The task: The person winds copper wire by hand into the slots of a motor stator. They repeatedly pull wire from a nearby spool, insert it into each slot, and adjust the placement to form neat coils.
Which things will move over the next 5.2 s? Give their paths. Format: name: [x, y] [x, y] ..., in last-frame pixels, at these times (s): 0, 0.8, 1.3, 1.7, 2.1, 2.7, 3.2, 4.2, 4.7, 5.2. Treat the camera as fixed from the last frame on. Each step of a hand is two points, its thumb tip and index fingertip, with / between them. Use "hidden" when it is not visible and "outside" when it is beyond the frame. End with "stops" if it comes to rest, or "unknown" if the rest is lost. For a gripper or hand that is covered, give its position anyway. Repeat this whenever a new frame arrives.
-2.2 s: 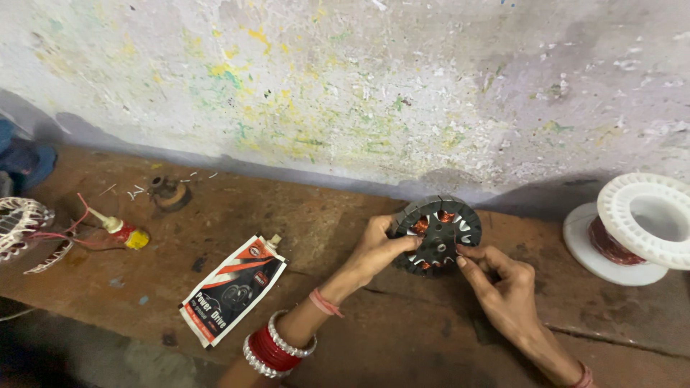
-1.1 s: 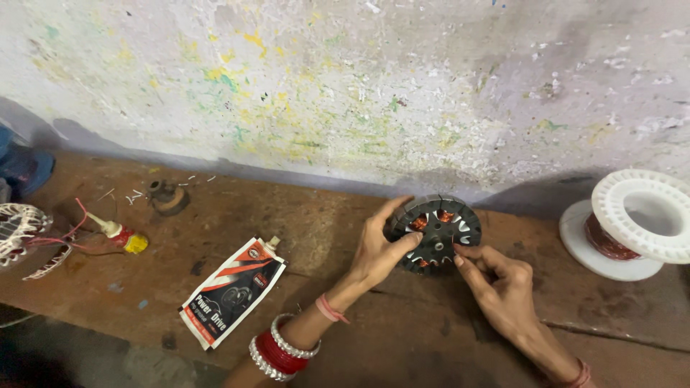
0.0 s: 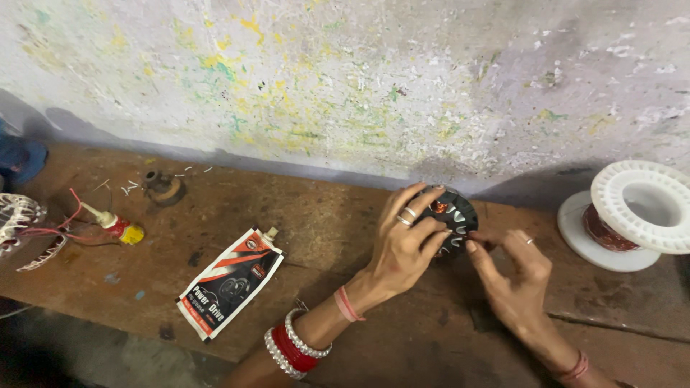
white spool of copper wire: [626, 216] [626, 216] [626, 216] [626, 216] [626, 216] [626, 216] [626, 216] [626, 216] [626, 216] [649, 228]
thin copper wire strand: [467, 238] [486, 226] [471, 183] [448, 181] [455, 185] [457, 193] [459, 196] [461, 194] [464, 195] [463, 185]
left hand: [444, 233]/[438, 228] [432, 215]/[427, 217] [448, 215]/[436, 222] [451, 220]/[441, 220] [451, 224]/[439, 218] [436, 223]/[426, 187] [442, 216]/[449, 189] [441, 215]/[444, 188] [441, 218]/[446, 195] [436, 208]/[436, 194]
right hand: [472, 244]/[477, 235] [485, 232]/[493, 234] [479, 182]/[487, 178] [454, 175]/[462, 175] [454, 188]/[456, 191] [460, 204]/[457, 202] [452, 207]/[461, 210] [454, 202]/[457, 202] [457, 200]/[462, 203] [469, 183]/[472, 186]

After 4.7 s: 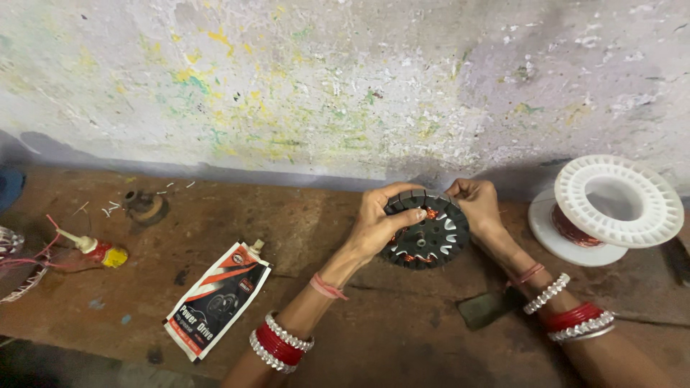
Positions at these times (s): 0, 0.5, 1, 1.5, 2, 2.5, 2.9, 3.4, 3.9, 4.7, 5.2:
white spool of copper wire: [604, 210] [606, 211] [553, 206] stops
thin copper wire strand: [445, 193] [442, 183] [449, 193] [442, 207] [445, 223] [440, 221] [436, 218] [435, 179] [426, 178] [411, 178] [415, 183]
left hand: [421, 217]/[425, 194] [416, 207]/[416, 193] [416, 209]/[414, 195] [418, 209]/[414, 195] [416, 210]/[409, 193] [414, 210]/[404, 180] [429, 229]/[428, 216] [416, 213]/[410, 214] [419, 215]/[411, 216] [421, 216]/[412, 215] [423, 220]/[416, 213]
right hand: [439, 198]/[444, 201] [448, 181]/[451, 183] [457, 190]/[456, 191] [453, 207]/[447, 207] [455, 226]/[443, 222] [445, 227]/[439, 228] [448, 225]/[438, 222] [439, 177]/[441, 173] [432, 176]/[434, 170] [417, 174]/[420, 171] [424, 187]/[418, 184]

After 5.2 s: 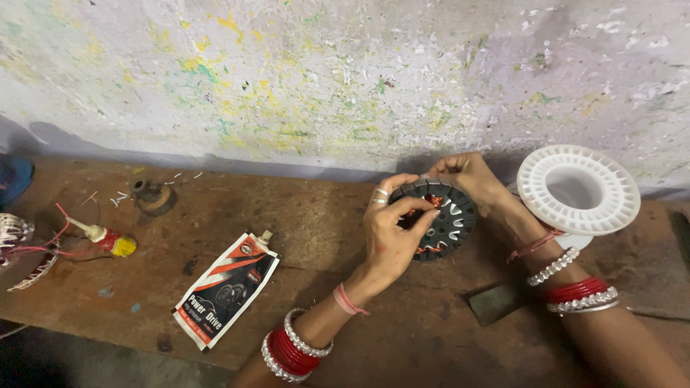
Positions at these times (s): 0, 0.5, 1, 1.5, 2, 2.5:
thin copper wire strand: [425, 176] [429, 177] [432, 178] [434, 179] [437, 175] [444, 175]
left hand: [435, 214]/[427, 206] [433, 206]/[408, 172] [430, 206]/[419, 179] [432, 205]/[426, 181] [426, 202]/[423, 187] [424, 202]/[419, 182]
right hand: [434, 180]/[428, 177] [426, 189]/[421, 194] [426, 188]/[429, 195] [428, 189]/[434, 197] [431, 185]/[432, 187] [449, 174]/[447, 176]

